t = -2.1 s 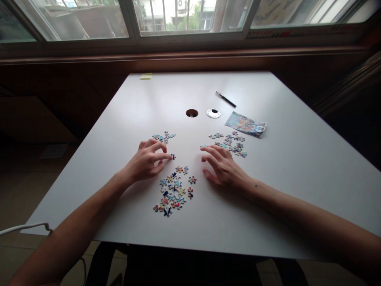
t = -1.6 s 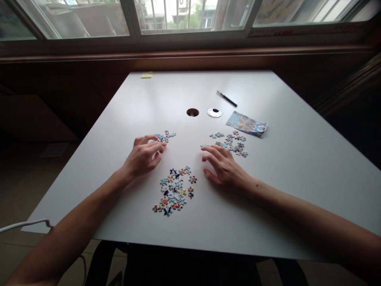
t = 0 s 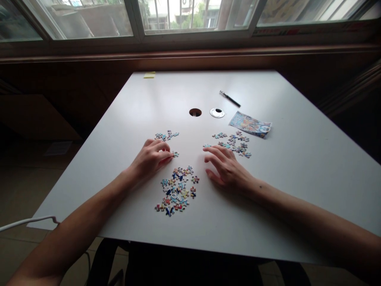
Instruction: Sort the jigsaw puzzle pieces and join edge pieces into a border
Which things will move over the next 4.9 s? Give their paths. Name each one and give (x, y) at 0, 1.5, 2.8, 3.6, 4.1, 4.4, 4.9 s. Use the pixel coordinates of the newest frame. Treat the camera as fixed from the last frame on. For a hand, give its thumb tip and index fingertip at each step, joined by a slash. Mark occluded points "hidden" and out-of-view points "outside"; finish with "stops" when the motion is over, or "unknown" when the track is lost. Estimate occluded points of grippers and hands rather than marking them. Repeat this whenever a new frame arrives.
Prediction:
pale blue puzzle piece: (176, 154) (190, 156) hidden hidden hidden hidden hidden
left hand: (170, 157)/(172, 158) (177, 165)/(189, 154) (144, 143)/(147, 143) (180, 160)/(187, 159) (149, 142)/(154, 143) (164, 162)/(170, 167) (157, 150)/(165, 148)
right hand: (209, 171)/(205, 165) (204, 180)/(197, 172) (211, 165)/(207, 153) (203, 179)/(196, 172) (212, 163)/(211, 157) stops

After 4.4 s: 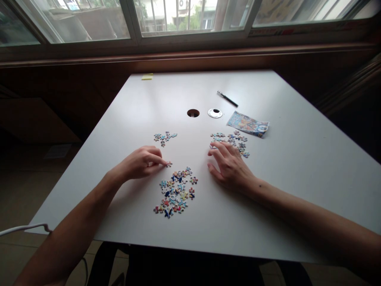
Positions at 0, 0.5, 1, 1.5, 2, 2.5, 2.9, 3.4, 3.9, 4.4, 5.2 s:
black and white puzzle piece: hidden hidden (164, 150) (169, 166) (169, 171) stops
multicolored puzzle piece: hidden hidden hidden hidden hidden (155, 142) (168, 149) (187, 154) (203, 152) hidden hidden
left hand: (162, 163)/(169, 168) (155, 151)/(164, 149) (160, 154)/(165, 155) (164, 167)/(167, 173) (148, 148)/(153, 146) (153, 146)/(154, 145) (163, 149)/(167, 147) (170, 154)/(183, 141) (160, 146)/(164, 143) (171, 155)/(179, 144) (168, 163)/(175, 160)
right hand: (210, 164)/(208, 157) (210, 165)/(208, 158) (210, 165)/(208, 158) (210, 164)/(208, 159) (210, 165)/(208, 159) (211, 165)/(208, 159) (211, 167)/(207, 163) (205, 177)/(198, 168) (206, 170)/(203, 162) (208, 168)/(207, 163) (209, 164)/(210, 158)

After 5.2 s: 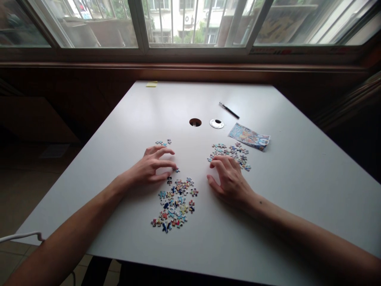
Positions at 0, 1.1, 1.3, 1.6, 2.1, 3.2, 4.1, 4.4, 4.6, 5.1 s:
black and white puzzle piece: (170, 180) (170, 180) (170, 180) (170, 180) (170, 180) (170, 180) (170, 180) (170, 180) (170, 180) (156, 158)
blue patterned puzzle piece: (177, 170) (167, 171) (167, 171) (167, 171) (167, 171) hidden hidden hidden hidden hidden
turquoise puzzle piece: hidden (159, 175) (159, 175) (159, 175) (159, 175) (160, 166) (163, 164) (154, 158) (149, 154) (149, 154)
blue and pink puzzle piece: (169, 141) (169, 141) (169, 142) (175, 152) (175, 152) (175, 152) hidden hidden hidden hidden
left hand: (169, 172)/(176, 169) (155, 152)/(160, 145) (163, 154)/(168, 140) (162, 153)/(171, 141) (153, 166)/(159, 165) (159, 167)/(165, 166) (156, 170)/(163, 169) (151, 153)/(155, 152) (158, 176)/(165, 176) (153, 171)/(160, 168)
right hand: (210, 175)/(211, 170) (211, 176)/(211, 171) (210, 177)/(209, 171) (210, 177)/(209, 171) (209, 180)/(207, 176) (208, 185)/(204, 184) (212, 178)/(208, 164) (213, 178)/(208, 168) stops

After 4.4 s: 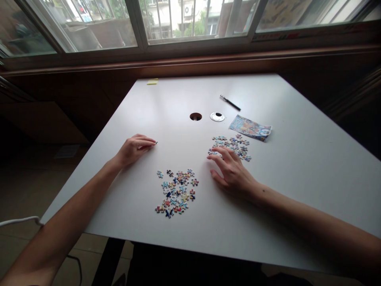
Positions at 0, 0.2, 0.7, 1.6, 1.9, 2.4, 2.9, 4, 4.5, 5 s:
black and white puzzle piece: (170, 172) (170, 172) (158, 152) stops
light blue puzzle piece: (160, 174) (161, 175) (157, 169) (150, 157) (150, 157) (150, 157) (150, 157) hidden hidden hidden
left hand: (153, 148)/(157, 147) (160, 168)/(167, 168) (156, 164)/(162, 161) (167, 199)/(168, 198) (153, 169)/(159, 167) (158, 197)/(162, 200) (159, 194)/(161, 188) (164, 185)/(165, 185) (157, 187)/(160, 187) (178, 208)/(185, 199)

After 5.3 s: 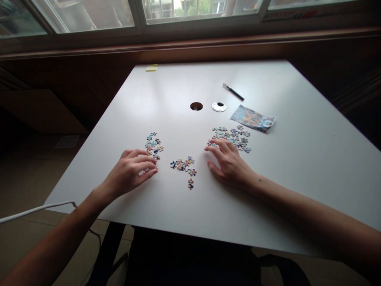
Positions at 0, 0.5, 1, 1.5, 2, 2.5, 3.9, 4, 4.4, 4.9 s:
pile of colorful puzzle pieces: (153, 149) (153, 149) (153, 149) (153, 149) (153, 149) (153, 149) (151, 147) (148, 148) (137, 143) (139, 144)
left hand: (155, 171)/(157, 170) (167, 154)/(170, 154) (180, 170)/(178, 171) (170, 167)/(167, 169) (176, 175)/(176, 170) (181, 167)/(193, 160) (159, 146)/(160, 132) (157, 143)/(156, 130) (166, 146)/(164, 131) (202, 157)/(197, 127)
right hand: (211, 161)/(205, 152) (210, 161)/(206, 152) (210, 161)/(205, 152) (210, 161)/(206, 151) (210, 162)/(206, 152) (210, 161)/(206, 151) (159, 168)/(161, 145) (158, 164)/(158, 144) (212, 145)/(207, 131) (240, 145)/(241, 129)

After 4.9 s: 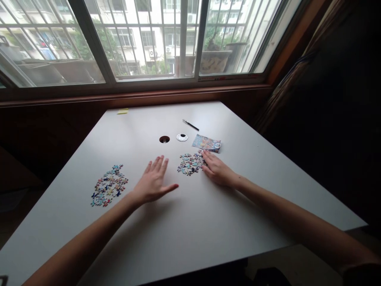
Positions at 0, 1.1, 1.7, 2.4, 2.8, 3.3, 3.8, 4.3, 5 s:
pile of bluish puzzle edge pieces: (192, 164) (171, 179) (174, 178) (174, 174) (171, 169) stops
left hand: (174, 184)/(166, 158) (175, 193)/(171, 164) (175, 191)/(173, 167) (172, 195)/(173, 175) (167, 188)/(172, 174) (167, 188)/(175, 187) (167, 186)/(171, 182) (162, 184)/(164, 181) (157, 173)/(159, 171)
right hand: (203, 167)/(201, 154) (171, 179)/(173, 161) (183, 185)/(180, 178) (184, 190)/(181, 188) (186, 186)/(178, 180) (188, 178)/(183, 176) (187, 183)/(182, 182) (186, 191)/(179, 185) (186, 188)/(188, 190)

